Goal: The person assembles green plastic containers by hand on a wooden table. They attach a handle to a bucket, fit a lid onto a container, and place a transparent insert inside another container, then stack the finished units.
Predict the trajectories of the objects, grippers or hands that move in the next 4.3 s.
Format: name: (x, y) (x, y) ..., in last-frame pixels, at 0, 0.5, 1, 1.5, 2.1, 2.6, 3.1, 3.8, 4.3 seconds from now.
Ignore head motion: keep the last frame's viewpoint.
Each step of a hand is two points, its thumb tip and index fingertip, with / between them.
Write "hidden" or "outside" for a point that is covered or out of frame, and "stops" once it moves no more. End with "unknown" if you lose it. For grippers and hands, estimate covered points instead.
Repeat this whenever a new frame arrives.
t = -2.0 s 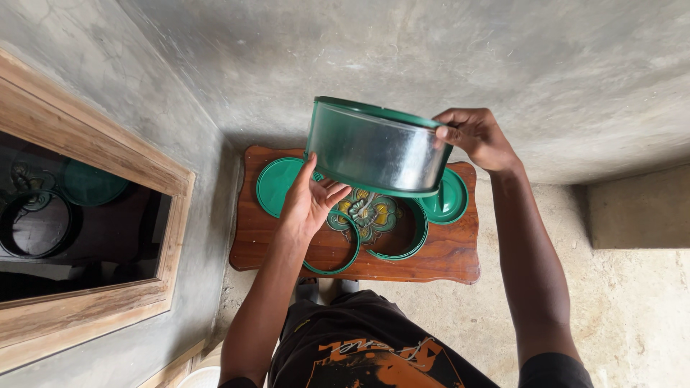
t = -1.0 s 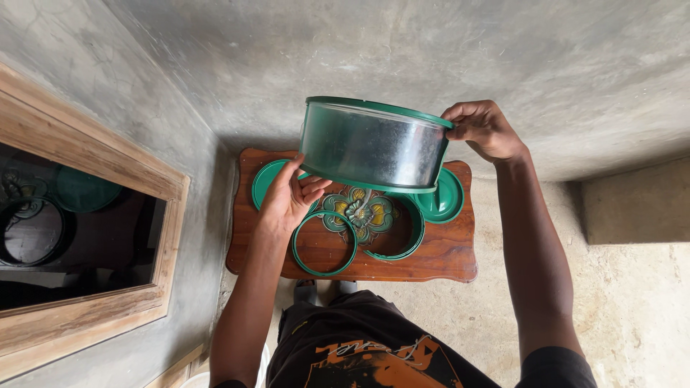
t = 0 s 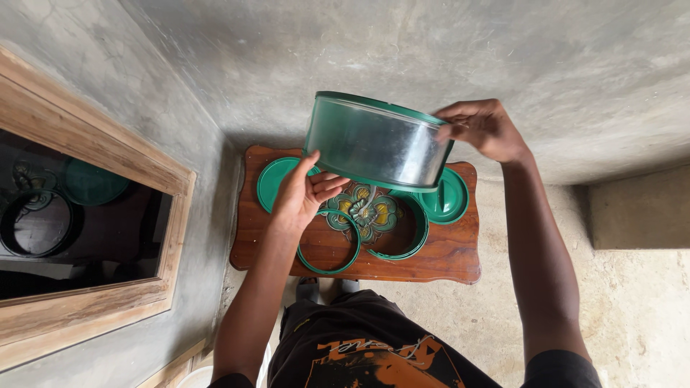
green container with clear window: (378, 141) (368, 139) (364, 127) (364, 102) (369, 105) (378, 108) (376, 122) (383, 129) (384, 132)
left hand: (316, 154)/(329, 160) (324, 154)/(333, 154) (323, 156)/(326, 143) (306, 167)/(310, 144) (319, 185)/(316, 151) (312, 183)/(293, 137) (338, 185)/(305, 144) (372, 181)/(319, 152) (327, 151)/(292, 125)
right hand: (445, 132)/(436, 121) (421, 131)/(406, 114) (416, 149)/(406, 131) (434, 169)/(417, 158) (468, 134)/(433, 114) (441, 158)/(430, 131) (430, 172)/(425, 143) (425, 174)/(416, 151) (432, 171)/(418, 148)

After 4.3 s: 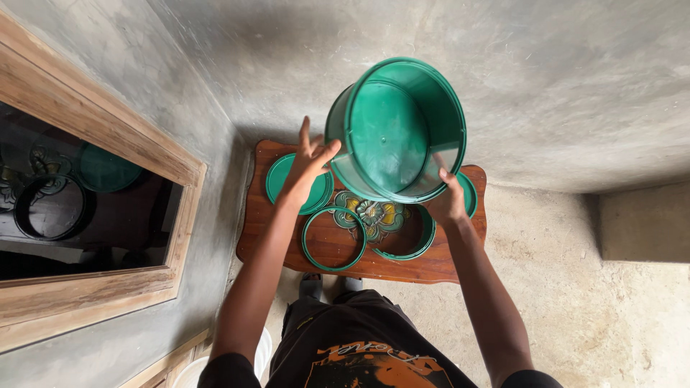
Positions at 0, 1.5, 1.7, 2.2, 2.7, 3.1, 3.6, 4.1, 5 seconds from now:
green container with clear window: (396, 130) (378, 114) (374, 113) (370, 117) (367, 113) (372, 112) (381, 112) (367, 130) (362, 171)
left hand: (338, 147)/(304, 119) (353, 148)/(319, 146) (346, 149)/(314, 145) (334, 149)/(308, 142) (335, 147)/(306, 143) (341, 148)/(312, 145) (348, 147)/(322, 146) (322, 150)/(307, 138) (324, 195)/(301, 178)
right hand: (442, 172)/(428, 148) (352, 175)/(356, 173) (361, 179)/(365, 177) (426, 159)/(425, 159) (412, 167)/(412, 170) (364, 183)/(366, 180) (353, 194)/(351, 172) (427, 168)/(411, 179) (412, 200)/(404, 178)

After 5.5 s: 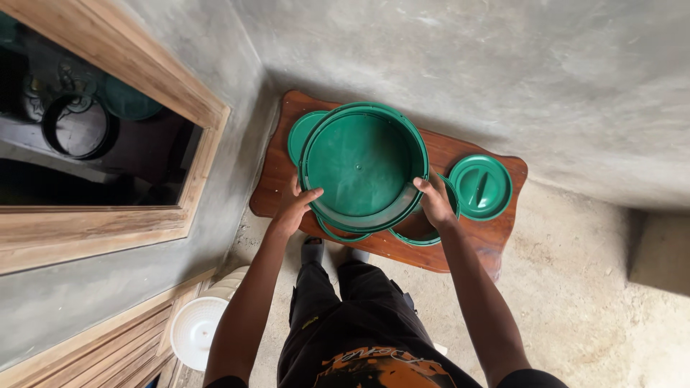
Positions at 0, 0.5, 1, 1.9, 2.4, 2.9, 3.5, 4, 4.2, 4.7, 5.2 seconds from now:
green container with clear window: (363, 167) (341, 186) (311, 215) (295, 252) (281, 256) (284, 249) (290, 242) stops
green plastic ring: (345, 228) (345, 228) (345, 228) (345, 228) (345, 228) (345, 228) (357, 219) (360, 219) (359, 218) (356, 228) (356, 228)
left hand: (320, 191)/(307, 167) (291, 188)/(278, 171) (265, 215)/(255, 196) (261, 251)/(255, 247) (250, 249)/(246, 246) (254, 243)/(253, 241) (263, 234)/(259, 235) (264, 241)/(260, 236) (262, 240)/(259, 234) (262, 231)/(252, 225) (257, 213)/(253, 203)
right hand: (417, 181)/(412, 160) (386, 200)/(383, 174) (349, 227)/(357, 200) (324, 251)/(326, 245) (308, 250)/(311, 244) (349, 249)/(354, 258) (367, 258)/(376, 261) (372, 254)/(379, 259) (369, 251)/(378, 255) (372, 251)/(376, 253) (352, 216)/(357, 219)

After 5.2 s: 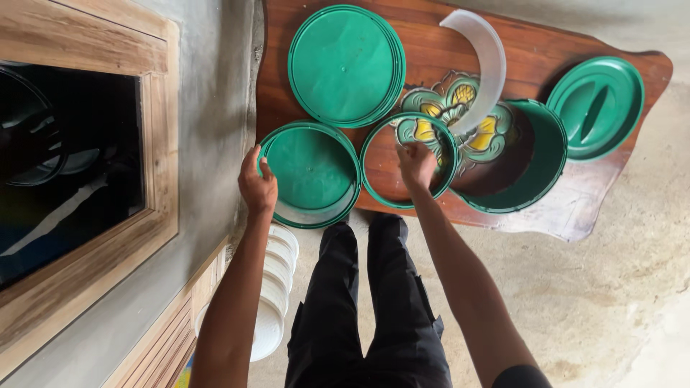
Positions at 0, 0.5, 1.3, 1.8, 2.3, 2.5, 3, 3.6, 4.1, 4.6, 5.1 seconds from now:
green container with clear window: (308, 175) (311, 178) (309, 178) (311, 190) stops
flat green round lid: (344, 66) (344, 66) (349, 67) (350, 70) (349, 75) (352, 74) (389, 66) (392, 158) (367, 179) (346, 182) (342, 175)
left hand: (264, 158)/(255, 143) (260, 162)/(257, 150) (261, 154)/(255, 144) (315, 99)/(299, 66) (309, 99)/(289, 70) (307, 99)/(294, 71) (319, 102)/(310, 75) (304, 183)/(304, 152) (280, 208)/(279, 172) (271, 210)/(265, 174) (273, 190)/(254, 148)
right hand: (398, 146)/(404, 148) (385, 97)/(409, 94) (394, 97)/(411, 90) (401, 102)/(410, 87) (394, 110)/(404, 99) (398, 109)/(408, 98) (458, 104)/(460, 92) (465, 176)/(463, 162) (452, 180)/(454, 165) (450, 172)/(450, 152) (447, 165)/(446, 145)

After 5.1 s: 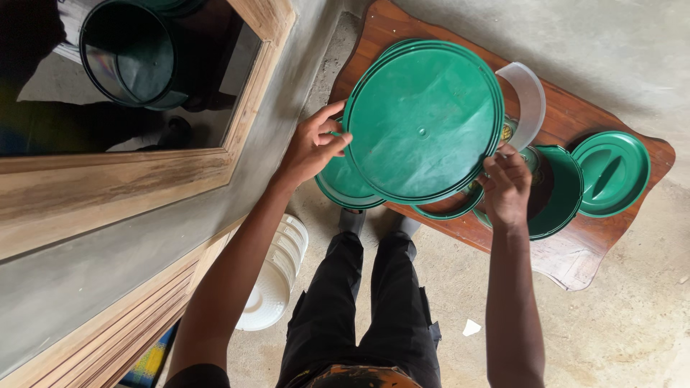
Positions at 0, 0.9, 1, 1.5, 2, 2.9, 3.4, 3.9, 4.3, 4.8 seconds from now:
green container with clear window: (345, 181) (345, 181) (345, 181) (345, 181) (345, 181) (345, 181) (345, 181) (372, 161) (376, 157) (420, 140)
flat green round lid: (424, 123) (422, 144) (422, 145) (409, 143) (395, 148) (372, 162) (370, 158) (371, 158) (378, 156) (426, 148)
left hand: (349, 138)/(343, 103) (354, 141)/(355, 124) (353, 146)/(354, 130) (342, 149)/(344, 132) (334, 141)/(337, 124) (325, 157)/(321, 149) (325, 158)/(320, 149) (325, 146)/(325, 139) (328, 139)/(328, 129) (363, 129)/(367, 107)
right hand: (487, 160)/(491, 143) (489, 161)/(488, 141) (493, 154)/(491, 135) (474, 161)/(474, 142) (449, 174)/(454, 153) (415, 182)/(423, 168) (412, 171)/(419, 168) (409, 168)/(419, 155) (422, 164)/(424, 162) (475, 169)/(468, 158)

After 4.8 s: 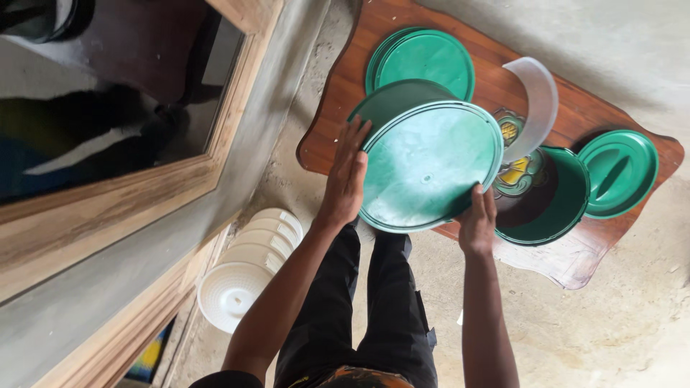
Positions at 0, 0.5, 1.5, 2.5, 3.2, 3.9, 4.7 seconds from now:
green container with clear window: (423, 154) outside hidden hidden hidden hidden hidden
flat green round lid: (429, 166) (496, 212) outside outside outside outside outside
left hand: (361, 153)/(365, 124) (431, 199)/(442, 156) outside outside outside outside outside
right hand: (480, 186)/(473, 170) (538, 243)/(536, 214) (665, 288)/(653, 249) outside/(683, 250) outside outside outside

